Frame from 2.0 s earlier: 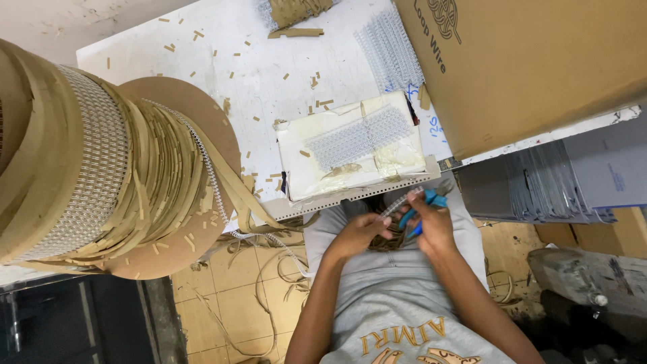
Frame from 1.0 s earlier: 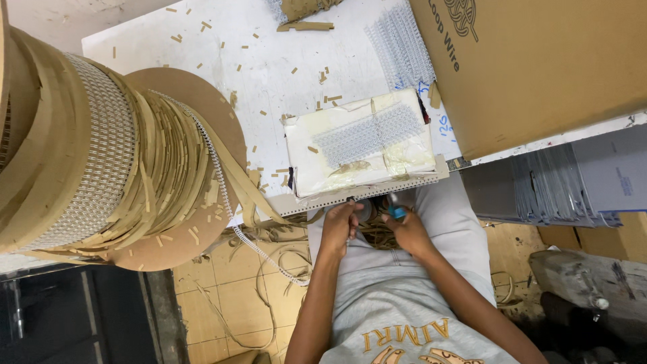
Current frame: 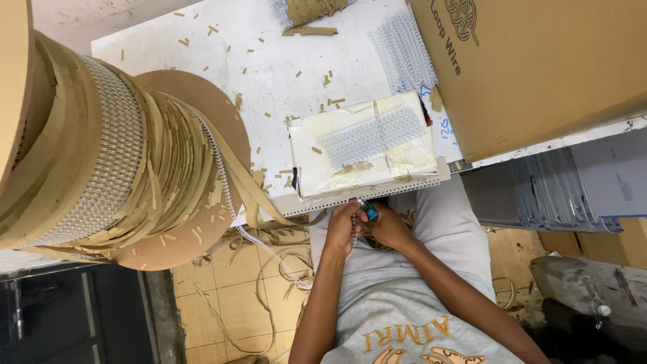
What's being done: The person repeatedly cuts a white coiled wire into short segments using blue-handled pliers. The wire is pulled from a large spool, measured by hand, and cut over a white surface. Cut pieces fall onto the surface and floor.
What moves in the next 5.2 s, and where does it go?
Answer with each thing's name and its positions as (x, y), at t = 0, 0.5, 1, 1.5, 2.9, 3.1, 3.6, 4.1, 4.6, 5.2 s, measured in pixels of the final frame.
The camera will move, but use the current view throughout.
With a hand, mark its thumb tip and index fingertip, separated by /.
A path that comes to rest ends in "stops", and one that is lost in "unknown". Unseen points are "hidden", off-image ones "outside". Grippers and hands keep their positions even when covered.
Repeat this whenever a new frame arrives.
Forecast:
blue-handled pliers: (369, 211) (416, 206) (449, 189) (462, 190) (416, 212) (450, 189) (453, 186) (376, 216) (371, 217) (453, 189)
long white coiled wire strand: (354, 221) (362, 223) (364, 227) (363, 229) (395, 215) (385, 214) (359, 200) (356, 214) (359, 214) (363, 227)
left hand: (358, 203)/(366, 209) (365, 200)/(366, 200) (365, 195)/(369, 198) (369, 212)/(371, 207) (397, 215)/(398, 227) (383, 236)/(382, 241) (354, 203)/(354, 218) (354, 201)/(363, 210) (365, 196)/(365, 211) (365, 195)/(365, 200)
right hand: (365, 219)/(364, 218) (396, 201)/(399, 214) (434, 177)/(429, 189) (437, 190)/(440, 187) (396, 214)/(399, 217) (426, 183)/(429, 188) (428, 180)/(433, 185) (366, 221)/(375, 212) (363, 225)/(369, 232) (437, 174)/(433, 187)

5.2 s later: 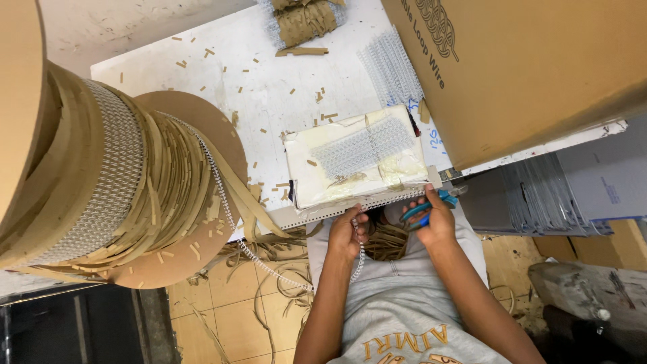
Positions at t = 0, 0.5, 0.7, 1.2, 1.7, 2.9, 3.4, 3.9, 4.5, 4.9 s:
blue-handled pliers: (444, 197) (452, 198) (458, 178) (430, 162) (397, 232) (440, 199) (367, 224) (366, 221) (442, 199) (451, 199)
long white coiled wire strand: (359, 238) (355, 245) (329, 214) (325, 209) (380, 237) (353, 211) (352, 228) (323, 252) (357, 240) (353, 240)
short white coiled wire segment: (394, 200) (394, 208) (387, 188) (365, 164) hidden hidden hidden hidden hidden hidden
left hand: (360, 206)/(359, 210) (358, 219)/(359, 217) (347, 199)/(348, 194) (339, 193)/(342, 179) (380, 212)/(389, 241) (349, 213)/(349, 230) (349, 211)/(358, 220) (360, 209)/(360, 218) (360, 212)/(359, 215) (360, 216)/(363, 215)
right hand: (428, 184)/(424, 196) (428, 194)/(430, 196) (429, 173)/(432, 174) (405, 165)/(399, 155) (369, 245)/(375, 242) (419, 191)/(420, 202) (363, 228)/(369, 220) (360, 230)/(364, 237) (427, 185)/(423, 198) (427, 192)/(428, 198)

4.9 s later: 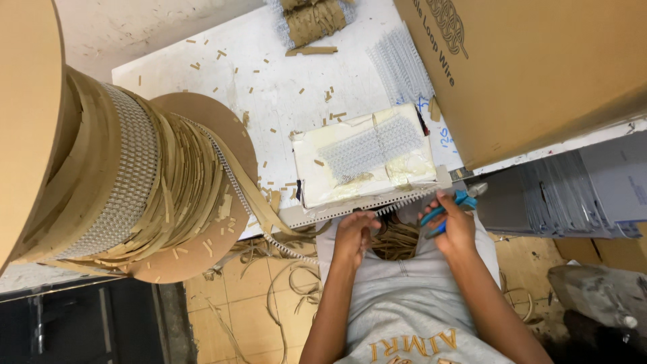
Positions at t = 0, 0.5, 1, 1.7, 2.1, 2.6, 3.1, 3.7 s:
blue-handled pliers: (462, 200) (446, 193) (435, 171) (406, 256) (417, 248) (404, 253) (407, 240) (384, 254)
long white coiled wire strand: (362, 240) (353, 198) (306, 246) (322, 277) (335, 277) (341, 266) (327, 263) (324, 247)
short white coiled wire segment: (402, 203) (385, 191) (375, 157) hidden hidden hidden hidden hidden
left hand: (369, 215)/(372, 215) (358, 193)/(360, 190) (345, 190)/(338, 175) (385, 242)/(387, 266) (300, 279)/(292, 277) (117, 242)/(88, 234) (100, 238)/(93, 242) outside
right hand: (437, 192)/(438, 198) (425, 192)/(412, 191) (416, 168)/(403, 160) (387, 270)/(387, 269) (396, 260)/(395, 261) (387, 260)/(387, 263) (392, 248)/(392, 248) (365, 268)/(354, 265)

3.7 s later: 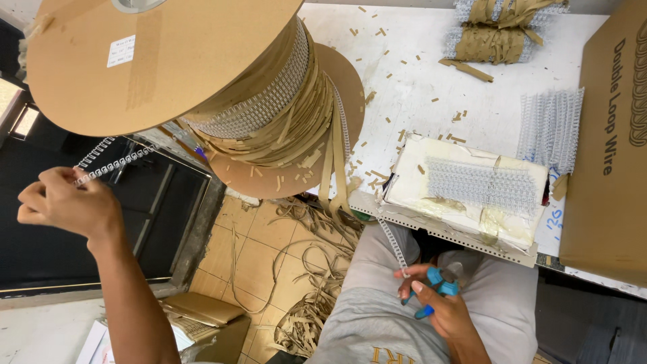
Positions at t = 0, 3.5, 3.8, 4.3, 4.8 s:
blue-handled pliers: (441, 283) outside (444, 354) (452, 316) (475, 339)
long white coiled wire strand: (392, 243) (287, 270) (287, 303) (373, 287) (434, 312)
left hand: (71, 180)/(73, 177) (57, 191)/(69, 193) (205, 231)/(204, 231) (441, 317)/(434, 317) (410, 296)/(407, 312)
right hand: (416, 283)/(405, 275) outside (425, 356)/(411, 345) (434, 322)/(429, 311) (452, 342)/(451, 338)

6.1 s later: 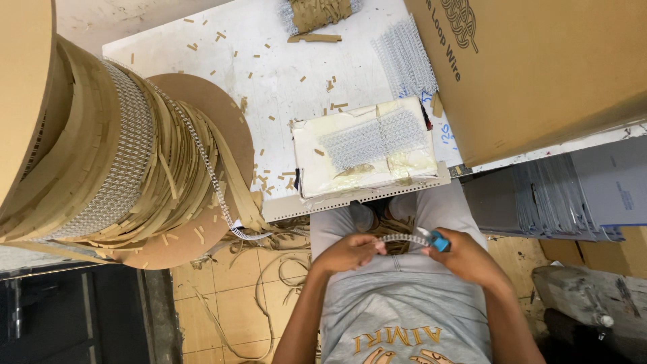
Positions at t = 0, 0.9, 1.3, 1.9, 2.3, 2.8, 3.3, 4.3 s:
blue-handled pliers: (438, 241) (452, 197) (451, 194) (444, 193) (445, 194) (384, 220) (371, 216) (448, 191)
long white coiled wire strand: (401, 238) (384, 211) (379, 208) (367, 205) (362, 203) (353, 227) (356, 228) (364, 227)
left hand: (379, 244)/(382, 254) (364, 235)/(365, 245) (361, 228)/(360, 240) (352, 218)/(350, 232) (357, 208)/(353, 233) (354, 205)/(362, 205) (358, 201)/(368, 211) (364, 200)/(364, 199)
right hand: (429, 255)/(432, 250) (432, 193)/(434, 193) (429, 188)/(432, 189) (422, 187)/(424, 191) (425, 185)/(426, 191) (373, 227)/(377, 213) (367, 222)/(367, 228) (430, 179)/(427, 189)

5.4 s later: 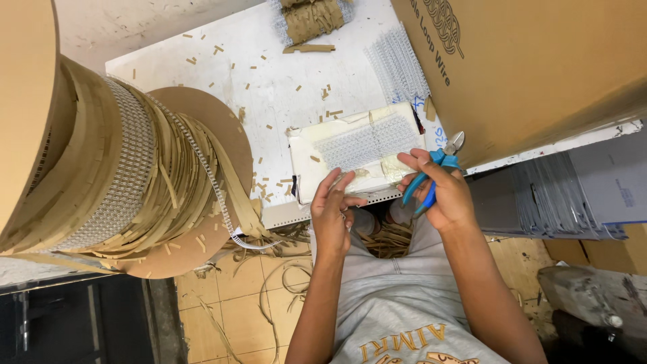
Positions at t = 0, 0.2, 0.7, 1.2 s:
blue-handled pliers: (442, 162) (422, 196) (449, 197) (447, 196)
long white coiled wire strand: (345, 216) (362, 224) (393, 215) (361, 209)
left hand: (341, 190)/(340, 170) (361, 195)/(379, 197) (385, 236)/(386, 244) (354, 212)/(353, 230)
right hand: (419, 160)/(411, 152) (398, 204)/(395, 193) (424, 191)/(428, 191) (422, 189)/(428, 194)

